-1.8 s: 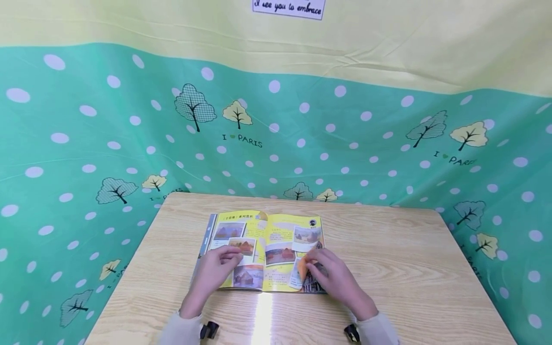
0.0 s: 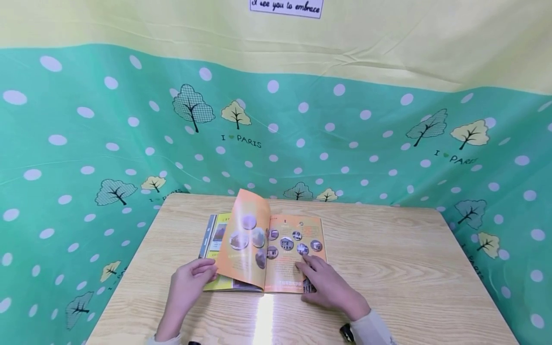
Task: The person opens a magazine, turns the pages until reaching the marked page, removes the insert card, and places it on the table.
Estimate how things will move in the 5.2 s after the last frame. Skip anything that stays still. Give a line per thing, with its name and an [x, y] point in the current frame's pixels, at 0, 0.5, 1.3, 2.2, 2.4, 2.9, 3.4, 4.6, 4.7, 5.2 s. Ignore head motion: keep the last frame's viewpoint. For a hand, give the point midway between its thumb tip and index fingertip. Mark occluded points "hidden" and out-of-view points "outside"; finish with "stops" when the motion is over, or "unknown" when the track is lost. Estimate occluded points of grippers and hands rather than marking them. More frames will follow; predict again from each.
left hand: [211, 268] [193, 277] [195, 270] [255, 255] [261, 255] [271, 260] [265, 259] [194, 276] stops
right hand: [294, 281] [296, 282] [311, 269] [303, 263] [299, 264] [288, 267] [288, 269] [292, 284] [293, 285] [300, 284]

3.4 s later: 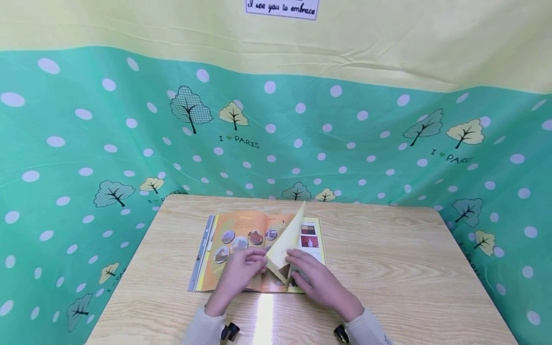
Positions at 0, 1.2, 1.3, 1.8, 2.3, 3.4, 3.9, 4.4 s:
left hand: [263, 258] [193, 276] [193, 277] [193, 278] [199, 270] [260, 256] [271, 262] [269, 262]
right hand: [287, 269] [290, 284] [291, 284] [298, 283] [308, 269] [295, 264] [284, 269] [286, 269]

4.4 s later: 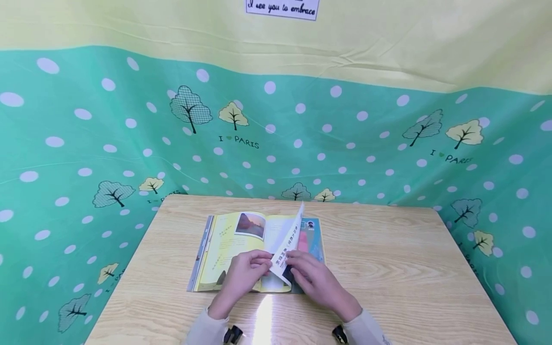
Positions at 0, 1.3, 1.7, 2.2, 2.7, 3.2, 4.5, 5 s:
pink insert card: [304, 241] [304, 241] [304, 241] [275, 261] [279, 261] [284, 260] [311, 258] [342, 256]
left hand: [269, 262] [199, 274] stops
right hand: [286, 269] [307, 252] [304, 255] [304, 258] [305, 258] [309, 254] [327, 248] [357, 250]

